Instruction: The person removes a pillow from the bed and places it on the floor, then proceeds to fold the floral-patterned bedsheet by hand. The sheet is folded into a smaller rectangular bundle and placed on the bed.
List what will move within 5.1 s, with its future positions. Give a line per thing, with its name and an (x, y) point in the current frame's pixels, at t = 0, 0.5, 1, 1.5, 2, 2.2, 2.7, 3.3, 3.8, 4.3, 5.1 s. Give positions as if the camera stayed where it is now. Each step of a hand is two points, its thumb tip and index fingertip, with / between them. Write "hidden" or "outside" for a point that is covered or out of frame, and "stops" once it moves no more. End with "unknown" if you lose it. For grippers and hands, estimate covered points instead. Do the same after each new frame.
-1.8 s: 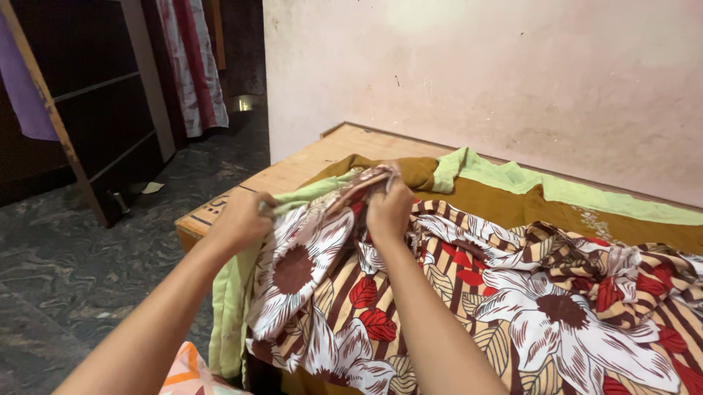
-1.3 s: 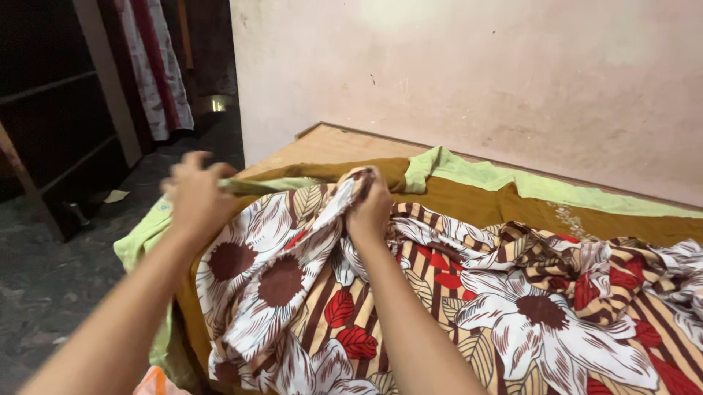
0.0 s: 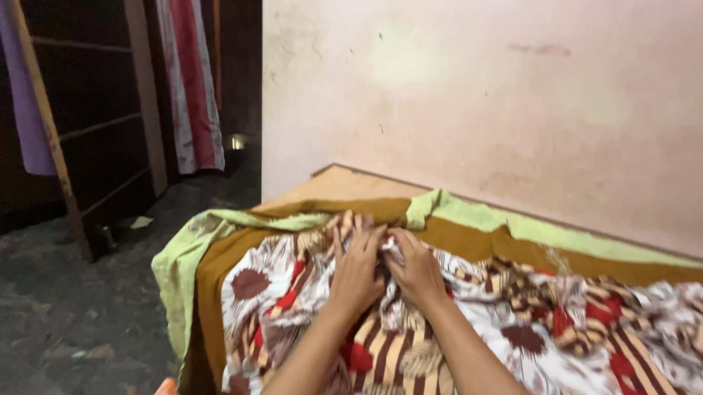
floral striped bedsheet: (467, 313) (461, 299) (435, 309) (434, 311) (438, 312) (429, 317) (429, 318) (430, 319) (434, 313) (437, 300) (437, 313)
left hand: (379, 272)/(381, 228) (371, 245)/(352, 224) (382, 255)/(369, 232) (353, 245)/(359, 225) (368, 252)/(364, 216) (392, 259)/(372, 213) (382, 247)/(377, 238) (349, 237)/(358, 215) (319, 213)/(333, 208) (333, 104)/(348, 114) (364, 245)/(372, 226)
right hand: (384, 256)/(391, 232) (389, 254)/(383, 243) (451, 229)/(443, 210) (402, 248)/(404, 233) (425, 215)/(423, 209) (395, 248)/(385, 234) (388, 243)/(392, 233) (423, 241)/(412, 230) (404, 239)/(406, 242) (438, 238)/(428, 219) (399, 253)/(400, 243)

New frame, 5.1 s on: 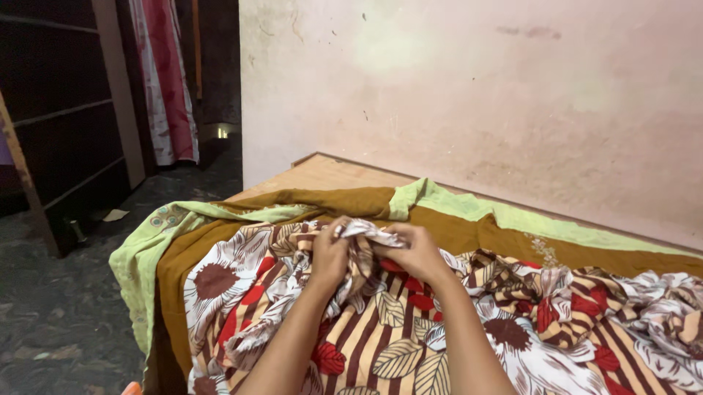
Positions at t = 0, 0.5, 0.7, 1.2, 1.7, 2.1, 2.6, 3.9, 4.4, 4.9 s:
floral striped bedsheet: (417, 313) (426, 305) (430, 304) (419, 312) (422, 309) (414, 311) stops
left hand: (343, 242)/(352, 221) (307, 234)/(301, 213) (305, 232)/(296, 214) (386, 268)/(387, 239) (317, 229)/(319, 215) (388, 270)/(385, 224) (334, 226)/(337, 227) (363, 240)/(360, 221) (351, 241)/(354, 225) (370, 247)/(363, 217)
right hand: (379, 250)/(380, 240) (446, 232)/(443, 220) (470, 214)/(477, 214) (389, 239)/(392, 231) (453, 235)/(439, 204) (413, 240)/(402, 219) (388, 251)/(398, 218) (388, 237)/(389, 228) (418, 234)/(406, 216) (407, 232)/(401, 219)

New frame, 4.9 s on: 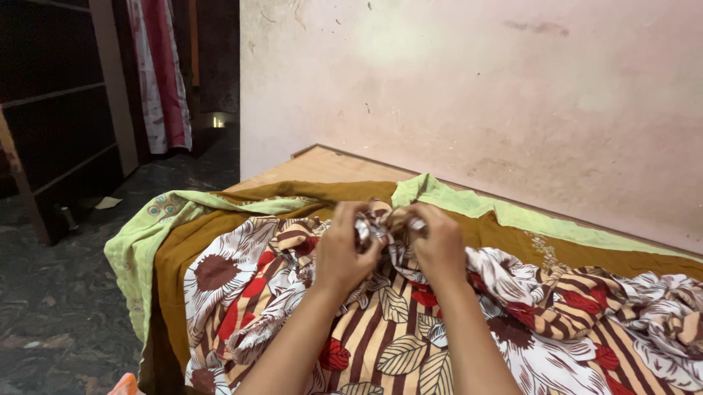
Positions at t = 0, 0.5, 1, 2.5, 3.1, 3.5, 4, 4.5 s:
left hand: (372, 240)/(366, 209) (350, 229)/(353, 214) (340, 226)/(336, 207) (367, 234)/(354, 189) (369, 238)/(364, 219) (312, 215)/(306, 206) (378, 237)/(381, 198) (353, 220)/(348, 215)
right hand: (409, 226)/(404, 212) (404, 227)/(400, 218) (441, 217)/(432, 205) (394, 228)/(401, 220) (378, 234)/(396, 227) (386, 233)/(403, 235) (400, 205)/(410, 203) (380, 230)/(397, 222)

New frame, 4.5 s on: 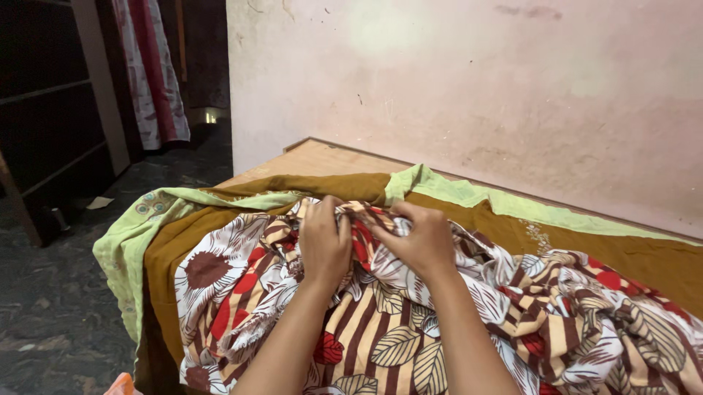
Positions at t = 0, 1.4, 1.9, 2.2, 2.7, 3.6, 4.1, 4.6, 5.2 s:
floral striped bedsheet: (409, 302) (407, 301) (420, 298) (424, 294) (422, 302) (426, 307) (430, 309) (422, 307) (426, 303)
left hand: (344, 214)/(339, 209) (358, 236)/(363, 213) (352, 233)/(357, 210) (352, 234)/(353, 207) (412, 241)/(407, 202) (348, 216)/(334, 195) (409, 245)/(416, 219) (315, 219)/(313, 203) (348, 210)/(337, 200)
right hand: (372, 224)/(389, 215) (376, 242)/(394, 224) (500, 191)/(500, 169) (554, 153)/(538, 134) (432, 223)/(434, 203) (459, 232)/(475, 201) (448, 238)/(464, 214) (524, 232)/(539, 197) (479, 240)/(480, 208)

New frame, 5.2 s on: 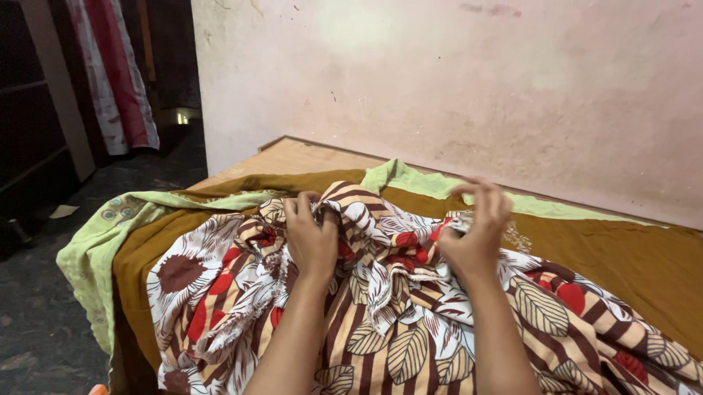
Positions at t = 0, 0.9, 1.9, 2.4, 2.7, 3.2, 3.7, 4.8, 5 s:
floral striped bedsheet: (406, 296) (405, 299) (415, 316) (431, 330) (433, 335) (426, 347) (487, 357) (429, 387) (427, 387)
left hand: (329, 209)/(318, 199) (368, 230)/(352, 193) (339, 232)/(333, 229) (361, 185)/(352, 173) (377, 212)/(355, 182) (387, 219)/(373, 196) (364, 229)/(354, 213) outside/(342, 378) outside/(350, 389)
right hand: (455, 233)/(455, 202) (491, 220)/(500, 206) (469, 211)/(478, 215) (500, 160)/(513, 164) (449, 208)/(451, 183) (429, 194)/(431, 186) (365, 281)/(358, 262) (394, 318)/(370, 316) (399, 318)/(368, 329)

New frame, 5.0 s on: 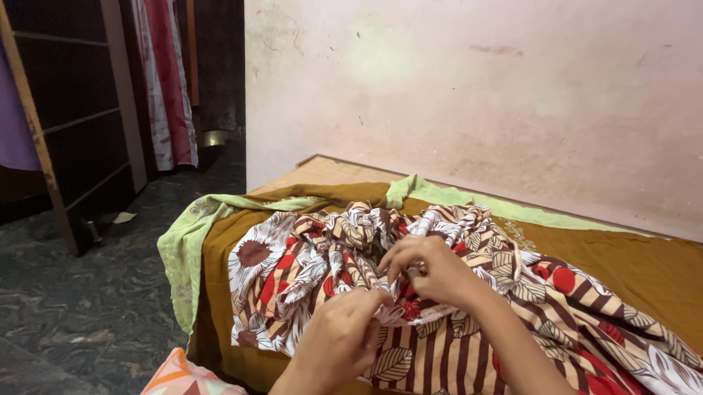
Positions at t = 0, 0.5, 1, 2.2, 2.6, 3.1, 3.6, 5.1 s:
floral striped bedsheet: (434, 313) (435, 314) (442, 320) (442, 305) (437, 308) (425, 269) (434, 297) (423, 295)
left hand: (374, 320)/(385, 301) (378, 301)/(395, 276) (389, 296)/(398, 269) (346, 244)/(364, 228) (358, 261)/(373, 235) (372, 292)/(378, 267) (347, 288)/(351, 266) (320, 266)/(316, 250)
right hand: (416, 276)/(394, 282) (390, 290)/(377, 281) (400, 274)/(387, 264) (441, 272)/(447, 249) (408, 274)/(412, 255) (414, 286)/(412, 279) (444, 292)/(441, 278) (442, 308)/(440, 301)

